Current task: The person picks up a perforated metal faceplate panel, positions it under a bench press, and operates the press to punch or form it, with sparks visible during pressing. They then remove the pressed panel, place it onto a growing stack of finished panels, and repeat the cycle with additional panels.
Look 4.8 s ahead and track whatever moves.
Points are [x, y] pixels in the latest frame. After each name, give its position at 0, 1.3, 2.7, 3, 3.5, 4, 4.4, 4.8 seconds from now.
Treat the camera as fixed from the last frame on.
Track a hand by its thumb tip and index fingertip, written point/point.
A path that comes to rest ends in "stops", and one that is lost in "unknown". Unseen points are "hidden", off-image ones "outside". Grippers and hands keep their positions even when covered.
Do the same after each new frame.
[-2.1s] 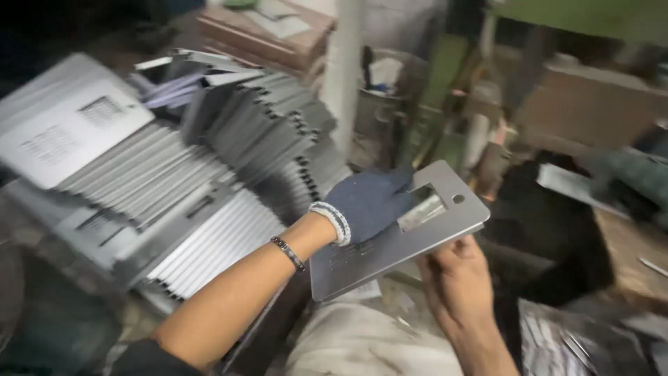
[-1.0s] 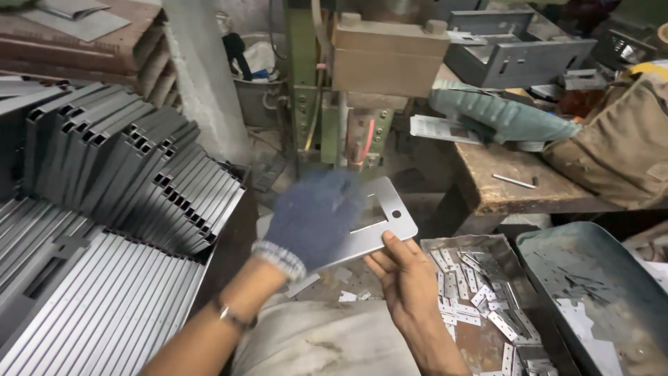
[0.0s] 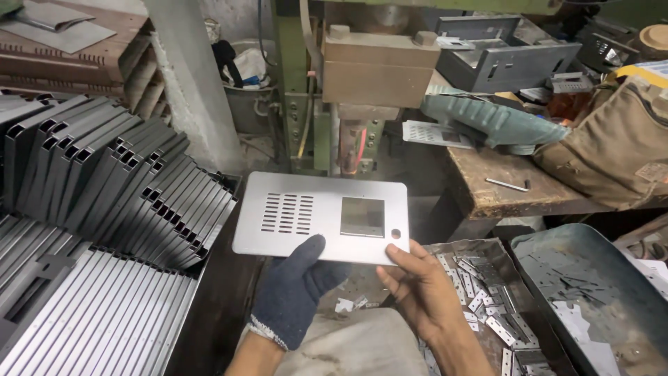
perforated metal faceplate panel: [322, 218] [316, 191] [316, 139] [314, 138] [315, 139] [313, 144] [313, 145] [322, 143]
small metal hinge strip: [362, 232] [361, 206] [354, 146] stops
left hand: [316, 237]/[325, 221] [314, 216]/[316, 199] [309, 150]/[313, 149] [309, 150]/[312, 147] [311, 149]/[311, 146] [308, 155]/[312, 152] [290, 155]/[290, 148] [294, 157]/[291, 148]
right hand: [393, 249]/[386, 237] [396, 218]/[389, 206] [386, 153]/[385, 155] [386, 152]/[384, 155] [385, 153]/[384, 156] [386, 156]/[383, 160] [386, 156]/[385, 159] [388, 155]/[389, 157]

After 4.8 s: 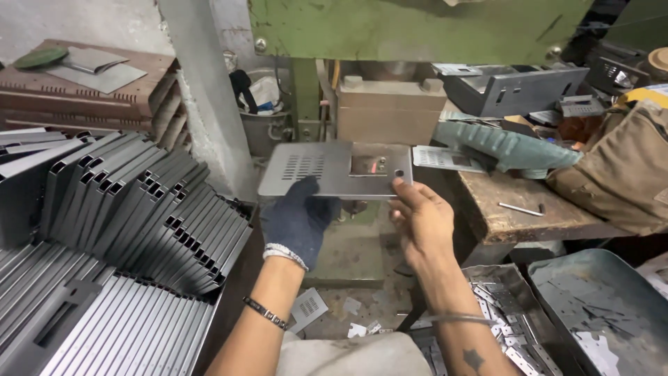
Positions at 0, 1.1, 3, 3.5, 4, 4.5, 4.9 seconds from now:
perforated metal faceplate panel: [336, 171] [333, 165] hidden hidden hidden [404, 259] [407, 265]
small flat metal cover plate: hidden hidden hidden [626, 288] [450, 259] [404, 275] [404, 294]
left hand: [310, 184]/[307, 176] [322, 175]/[320, 170] unknown
right hand: [400, 182]/[401, 184] [409, 188]/[406, 189] [609, 360]/[622, 368] [653, 300]/[648, 301] [458, 271]/[464, 260] [446, 264]/[445, 257] [419, 276]/[417, 257]

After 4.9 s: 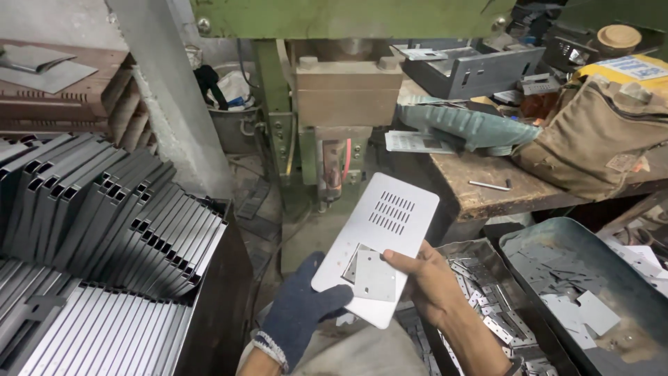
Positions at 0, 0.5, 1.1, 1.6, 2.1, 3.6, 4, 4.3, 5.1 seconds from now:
perforated metal faceplate panel: [377, 247] [376, 244] [374, 241] [372, 237] [372, 238] [348, 173] [347, 178] [348, 168] [353, 168]
small flat metal cover plate: [376, 275] [362, 268] [361, 266] [358, 263] [356, 264] [344, 184] [345, 187] [345, 177] [347, 177]
left hand: [345, 290]/[336, 261] [340, 275]/[317, 248] [333, 269]/[330, 251] [330, 266]/[326, 249] [330, 266]/[325, 249] [317, 185]/[314, 175] [312, 183]/[314, 176] stops
right hand: [388, 255]/[387, 238] [386, 257]/[386, 240] [385, 256]/[384, 242] [382, 253]/[379, 239] [379, 256]/[378, 243] [366, 170]/[360, 162] [364, 165]/[358, 165] [371, 163]/[368, 160] [374, 157]/[372, 157]

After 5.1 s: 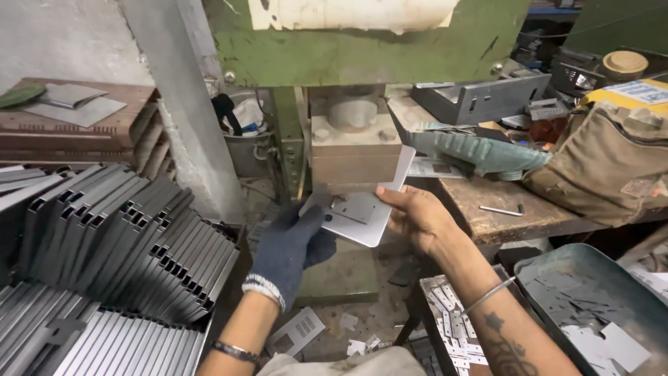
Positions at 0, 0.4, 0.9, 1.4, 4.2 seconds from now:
left hand: [318, 212]/[322, 206] [316, 210]/[320, 203] [323, 205]/[325, 202] [322, 205]/[328, 201] [292, 258]/[317, 263]
right hand: [381, 188]/[379, 188] [382, 183]/[382, 184] [387, 184]/[386, 182] [391, 183]/[389, 178] [511, 365]/[499, 372]

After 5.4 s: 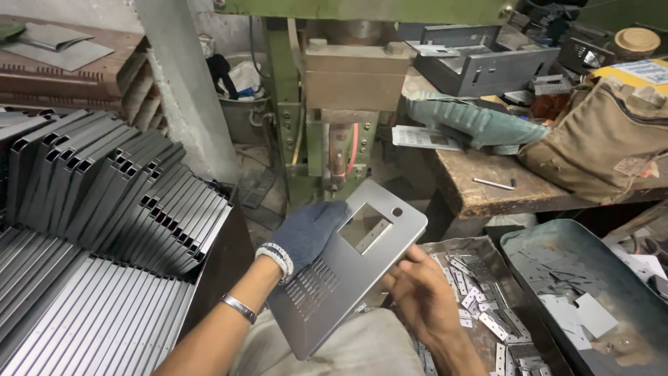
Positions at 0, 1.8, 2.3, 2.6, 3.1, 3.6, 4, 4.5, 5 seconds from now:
perforated metal faceplate panel: [344, 266] [333, 227] [335, 240] [336, 240] [317, 225] [317, 212] [316, 210] [313, 204] [307, 189]
small metal hinge strip: [374, 236] [366, 242] [367, 256] [368, 256] [353, 239] [355, 225] [355, 223] [352, 217] [346, 200]
left hand: [341, 209]/[340, 208] [330, 250]/[336, 234] [332, 265]/[339, 249] [332, 262]/[338, 247] [319, 249]/[324, 235] [314, 235]/[323, 219] [314, 232]/[322, 212] [309, 227]/[316, 214] [304, 212]/[303, 198]

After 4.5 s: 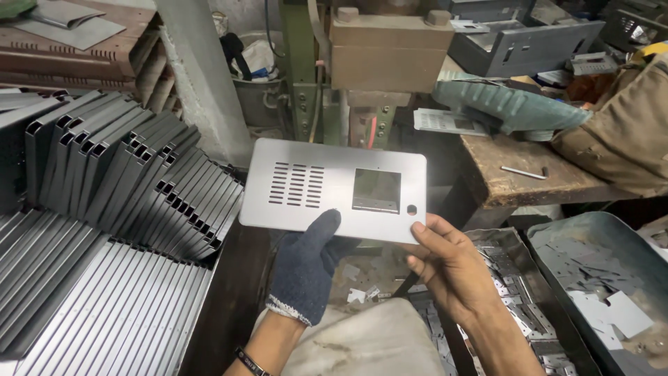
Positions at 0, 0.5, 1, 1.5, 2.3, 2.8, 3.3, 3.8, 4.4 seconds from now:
perforated metal faceplate panel: [335, 191] [329, 175] [326, 121] [328, 126] [340, 123] [343, 126] [343, 127] [341, 123] [312, 128]
small metal hinge strip: [376, 206] [370, 187] [365, 128] [369, 129] [376, 129] [380, 132] [379, 132] [379, 132] [350, 133]
left hand: [331, 215]/[338, 201] [326, 199]/[324, 184] [323, 133]/[322, 128] [326, 132]/[326, 128] [303, 135]/[308, 130] [311, 133]/[308, 126] [310, 136]/[313, 130] [308, 133]/[307, 127] [279, 141]/[280, 134]
right hand: [420, 225]/[414, 221] [416, 204]/[408, 199] [409, 139]/[405, 140] [408, 138]/[400, 138] [415, 142]/[412, 142] [421, 143]/[414, 143] [424, 145]/[420, 145] [419, 146]/[415, 146] [391, 141]/[389, 144]

